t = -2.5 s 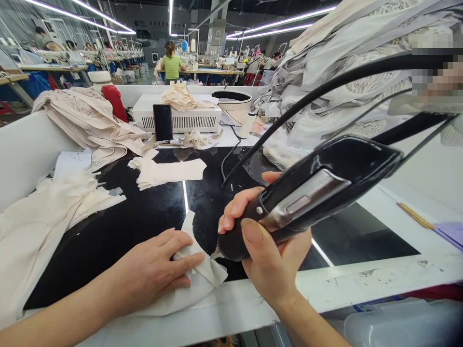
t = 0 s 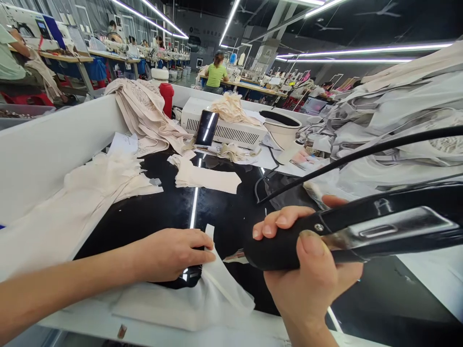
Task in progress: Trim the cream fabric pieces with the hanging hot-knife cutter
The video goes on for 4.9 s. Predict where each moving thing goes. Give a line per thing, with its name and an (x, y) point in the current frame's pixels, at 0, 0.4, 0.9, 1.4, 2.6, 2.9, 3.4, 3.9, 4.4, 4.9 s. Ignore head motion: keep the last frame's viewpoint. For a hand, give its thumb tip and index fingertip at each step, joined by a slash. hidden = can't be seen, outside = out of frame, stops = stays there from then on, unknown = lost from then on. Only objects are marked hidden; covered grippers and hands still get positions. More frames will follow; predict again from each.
black hot-knife cutter: (358, 231) (339, 217) (329, 210) (379, 233) (405, 219) stops
cream fabric piece: (199, 301) (199, 302) (198, 301) (189, 295) (197, 266) (189, 284) (191, 305) (189, 309) (192, 312) (185, 316)
teal thread snips: (350, 272) (350, 272) (350, 272) hidden (306, 235) (339, 260) (292, 298) (274, 305) (273, 312) (269, 309)
left hand: (187, 253)/(214, 263) (190, 254)/(215, 263) (189, 255)/(215, 264) (189, 247)/(208, 250) (205, 240)/(203, 244) (224, 259)/(213, 258) (259, 296)/(239, 279) (260, 300)/(242, 290) (254, 295)/(240, 298) (250, 292)/(244, 293)
right hand: (293, 219)/(326, 198) (278, 209)/(307, 191) (276, 203)/(303, 187) (302, 221)/(336, 206) (315, 240)/(310, 247) (346, 253)/(333, 266) (304, 304)/(265, 274) (278, 310)/(248, 283) (272, 311)/(243, 293) (263, 301)/(236, 280)

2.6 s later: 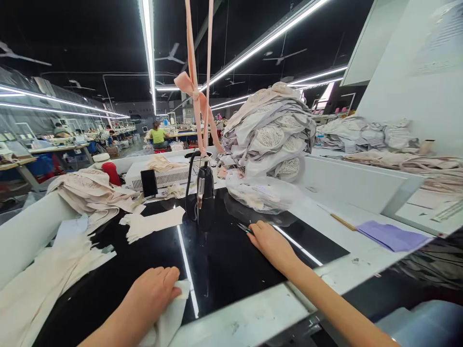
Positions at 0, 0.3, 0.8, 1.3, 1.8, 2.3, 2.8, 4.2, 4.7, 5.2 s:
cream fabric piece: (171, 316) (158, 335) outside outside outside outside outside (174, 343) (181, 311) (152, 301)
teal thread snips: (247, 229) (257, 237) (219, 282) (210, 296) (206, 299) (204, 299) (202, 299) (230, 258) (233, 249) (233, 249)
left hand: (172, 282)/(172, 287) (183, 286)/(177, 294) (197, 294)/(197, 296) (198, 298)/(199, 304) (198, 298)/(199, 313) (196, 298)/(202, 306) (196, 298)/(202, 306) outside (185, 308)/(190, 307) (139, 280)/(141, 281)
right hand: (251, 230)/(251, 237) (256, 229)/(258, 243) (223, 280)/(208, 276) (215, 298)/(202, 294) (210, 301)/(200, 307) (208, 300)/(197, 300) (206, 299)/(195, 303) (235, 263)/(232, 260) unknown

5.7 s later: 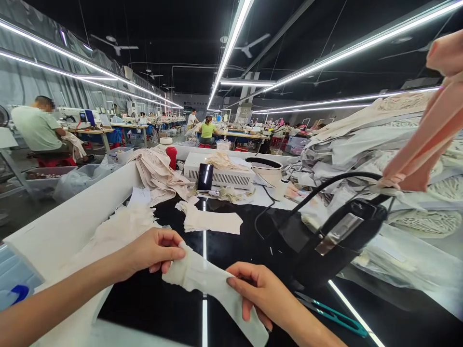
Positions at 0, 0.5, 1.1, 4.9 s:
cream fabric piece: (213, 284) (209, 205) (208, 222) (210, 220)
left hand: (190, 251)/(182, 254) (191, 203)/(190, 205) (184, 224)/(192, 227) unknown
right hand: (222, 275)/(223, 285) (228, 208)/(226, 210) (235, 228)/(221, 222) outside

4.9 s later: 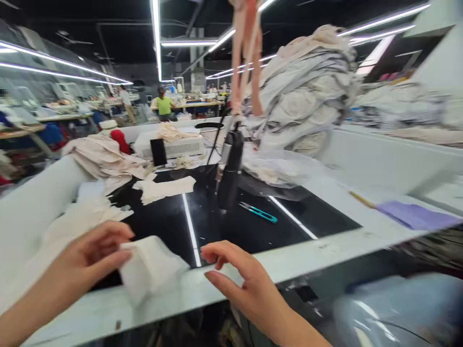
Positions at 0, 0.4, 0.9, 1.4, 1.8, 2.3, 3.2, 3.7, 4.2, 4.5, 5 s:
black hot-knife cutter: (229, 171) (229, 171) (229, 171) (229, 171) (229, 171) (229, 171) (229, 171) (229, 171) (229, 171) (229, 171) (216, 164)
cream fabric piece: hidden (158, 295) (168, 283) (159, 282) (152, 282) (183, 251) (193, 257) (191, 260) (191, 264) (190, 267) (171, 268)
right hand: (204, 270)/(197, 253) (179, 277)/(168, 254) (172, 263)/(176, 261) (164, 288)/(179, 293) (165, 291)/(185, 293) (208, 250)/(200, 244) (231, 246)/(243, 262) (215, 247)/(216, 256) (245, 212)/(248, 206) (227, 183)/(249, 145) (198, 176)/(212, 166)

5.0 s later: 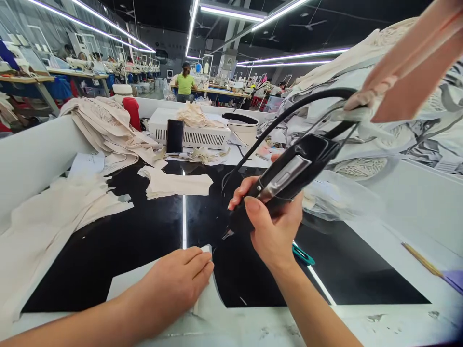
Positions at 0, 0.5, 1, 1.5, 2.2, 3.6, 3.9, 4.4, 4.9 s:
black hot-knife cutter: (282, 183) (268, 187) (269, 189) (267, 189) (269, 188) (264, 192) (258, 192) (264, 189) (323, 219)
cream fabric piece: (170, 284) (164, 281) (162, 281) (162, 281) (162, 280) (158, 282) (157, 281) (157, 281) (169, 258)
left hand: (203, 272)/(211, 265) (206, 277)/(214, 268) (207, 276)/(214, 267) (203, 278)/(212, 267) (202, 273)/(211, 266) (200, 277)/(210, 267) (200, 275)/(209, 265) (194, 273)/(207, 264) (183, 248)/(197, 244)
right hand: (244, 192)/(264, 180) (243, 197)/(253, 173) (242, 201)/(252, 175) (239, 201)/(250, 174) (240, 199)/(250, 176) (234, 201)/(250, 175) (230, 205)/(242, 190) (233, 198)/(247, 186) (277, 225)/(291, 193)

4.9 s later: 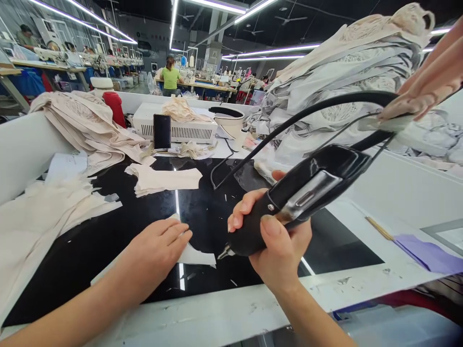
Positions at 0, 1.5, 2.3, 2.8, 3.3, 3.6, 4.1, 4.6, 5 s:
black hot-knife cutter: (298, 199) (297, 206) (300, 204) (302, 203) (292, 199) (300, 201) (299, 206) (298, 204) (286, 190)
cream fabric piece: (163, 253) (144, 251) (144, 251) (144, 251) (144, 252) (144, 252) (144, 251) (145, 246) (147, 246)
left hand: (176, 242)/(190, 236) (200, 263)/(201, 254) (208, 269)/(208, 259) (209, 270)/(207, 260) (208, 270)/(206, 261) (207, 269)/(206, 260) (204, 271)/(208, 261) (197, 263)/(198, 264) (197, 263)/(198, 266)
right hand: (260, 209)/(272, 178) (254, 224)/(273, 185) (255, 225)/(275, 184) (259, 219)/(275, 184) (253, 210)/(269, 185) (257, 213)/(272, 183) (256, 218)/(274, 187) (257, 218)/(274, 184) (249, 201)/(265, 171)

